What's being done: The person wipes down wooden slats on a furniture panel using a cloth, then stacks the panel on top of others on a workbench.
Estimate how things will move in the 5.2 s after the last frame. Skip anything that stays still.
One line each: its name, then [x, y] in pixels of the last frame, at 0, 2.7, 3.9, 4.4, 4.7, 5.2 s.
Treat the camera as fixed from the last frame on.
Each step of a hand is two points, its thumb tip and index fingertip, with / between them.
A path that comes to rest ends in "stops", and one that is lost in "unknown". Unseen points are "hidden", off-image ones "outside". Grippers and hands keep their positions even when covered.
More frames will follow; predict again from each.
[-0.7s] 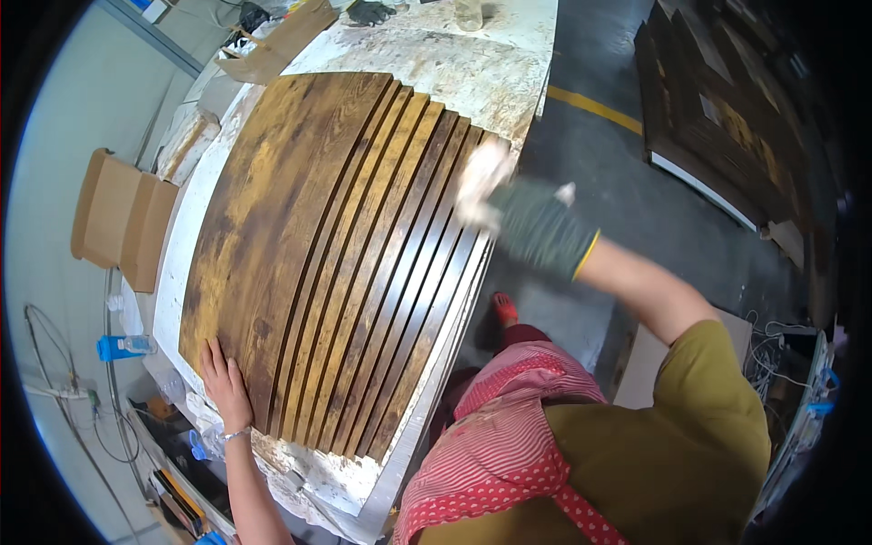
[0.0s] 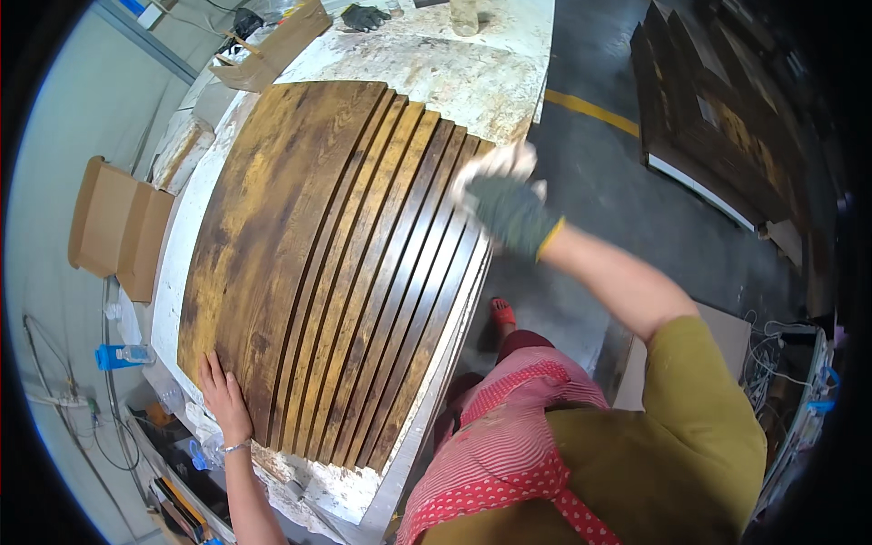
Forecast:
stained pale pink cloth: [493, 169] [481, 251] [495, 216] [390, 372] [481, 266] [432, 349]
left hand: [228, 376]/[211, 353] [213, 368]/[197, 348] [213, 373]/[198, 352] [214, 366]/[200, 344] [217, 357]/[205, 334] [218, 354]/[204, 331]
right hand: [469, 226]/[457, 198] [520, 260]/[471, 259] [537, 231]/[484, 220] [406, 367]/[375, 371] [466, 326]/[435, 309] [484, 369]/[422, 372]

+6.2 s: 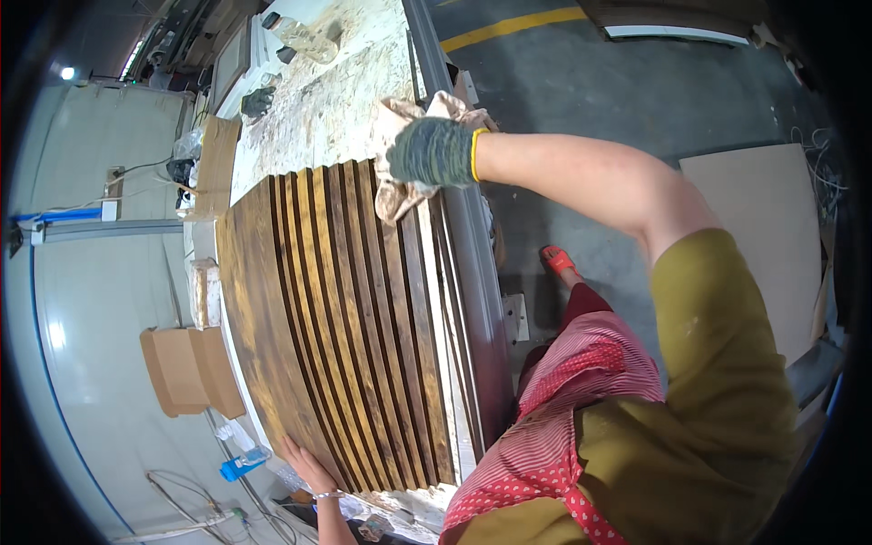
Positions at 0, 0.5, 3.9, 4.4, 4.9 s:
stained pale pink cloth: [401, 150] [393, 119] [380, 245] [357, 358] [381, 311]
left hand: [300, 449]/[284, 436] [301, 452]/[285, 441] [305, 444]/[287, 430] [309, 437]/[290, 426] [316, 439]/[296, 428]
right hand: [419, 230]/[384, 201] [439, 75]/[397, 95] [380, 250]/[365, 231] [358, 377]/[356, 369] [403, 345]/[378, 328]

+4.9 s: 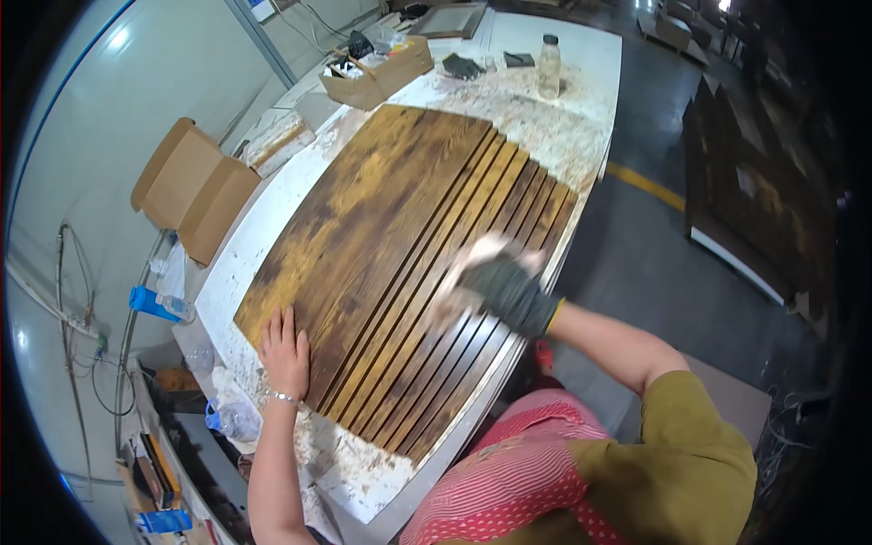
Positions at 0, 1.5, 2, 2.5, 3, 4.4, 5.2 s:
stained pale pink cloth: [467, 275] [549, 116] stops
stack of brown wood-grain panels: [395, 266] [437, 211] [450, 240] [451, 237] [452, 234] [355, 195] [427, 201]
right hand: [471, 311]/[458, 285] [453, 125]/[452, 140] [534, 168]/[517, 165] [592, 199]/[592, 206] [536, 300]/[538, 298] [443, 292]/[436, 293] [479, 213]/[483, 210]

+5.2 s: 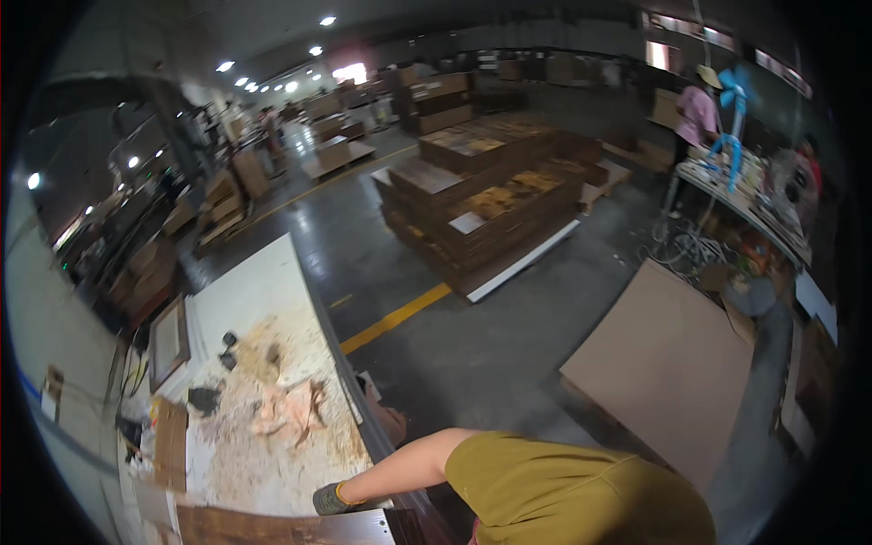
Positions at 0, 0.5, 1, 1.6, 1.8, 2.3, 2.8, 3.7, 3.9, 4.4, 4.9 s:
stack of brown wood-grain panels: [293, 533] [351, 516] outside outside outside outside outside outside outside outside outside
right hand: [330, 516]/[329, 509] [323, 513]/[327, 506] [262, 515]/[267, 514] [258, 535]/[264, 530] outside [285, 535]/outside [299, 531]/[302, 540] [400, 524]/[367, 527] [399, 526]/[364, 522] stops

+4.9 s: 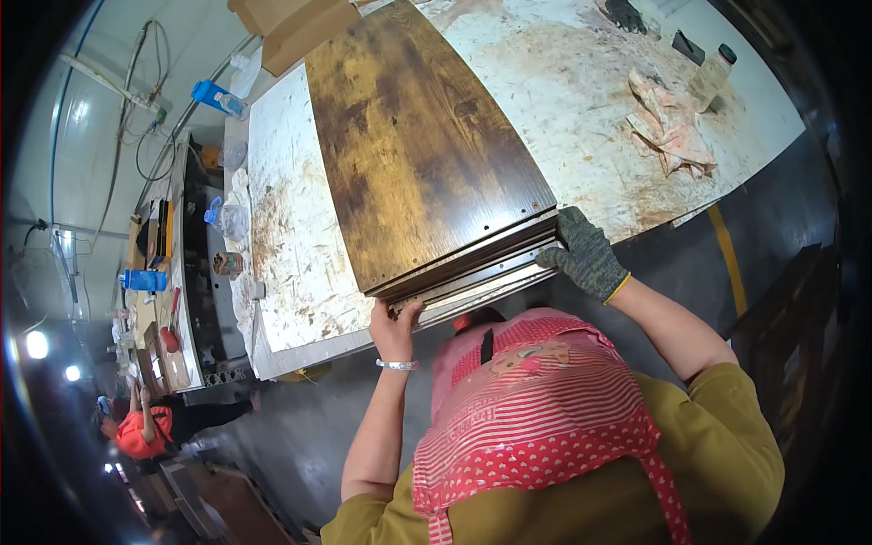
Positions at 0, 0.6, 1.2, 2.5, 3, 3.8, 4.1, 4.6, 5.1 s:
stack of brown wood-grain panels: [420, 150] [417, 145] [413, 142] [413, 136] [414, 137] [415, 135] stops
left hand: [417, 304]/[395, 293] [370, 265]/[345, 242] [371, 270]/[352, 258] [400, 285]/[371, 261] [398, 280]/[371, 261] [415, 295]/[385, 268] [410, 292]/[378, 270] [417, 294]/[379, 273] [348, 251]/[337, 237]
right hand: [541, 261]/[551, 213] [531, 202]/[537, 167] [524, 200]/[537, 171] [537, 227]/[549, 190] [529, 228]/[546, 193] [539, 248]/[551, 206] [539, 249]/[549, 207] [541, 252]/[553, 206] [537, 195]/[548, 160]

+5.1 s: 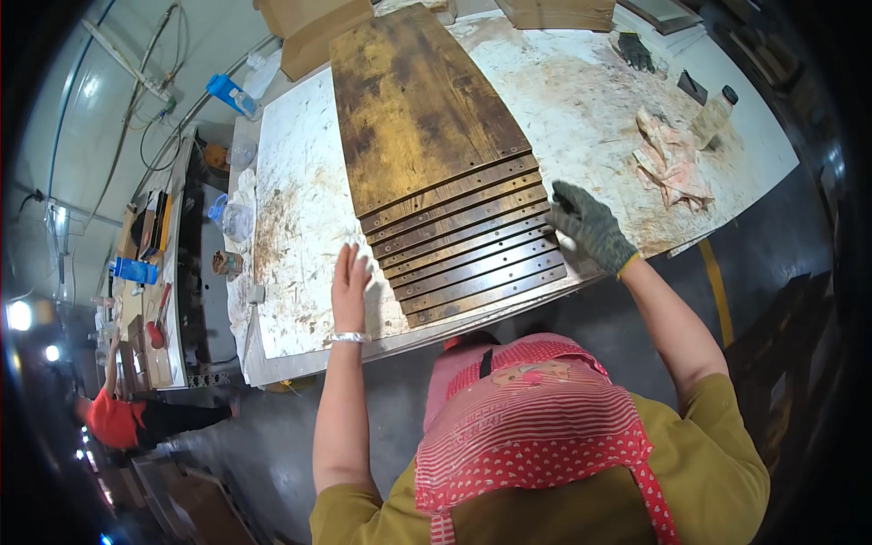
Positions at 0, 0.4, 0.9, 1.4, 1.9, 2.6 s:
left hand: [358, 261]/[346, 246] [366, 203]/[347, 190] [390, 241]/[354, 215] [397, 261]/[381, 241] [401, 260]/[377, 243] [360, 341]/[364, 340]
right hand: [548, 220]/[559, 187] [509, 154]/[532, 132] [514, 199]/[534, 160] [522, 218]/[542, 180] [527, 225]/[545, 192] [675, 172]/[684, 155]

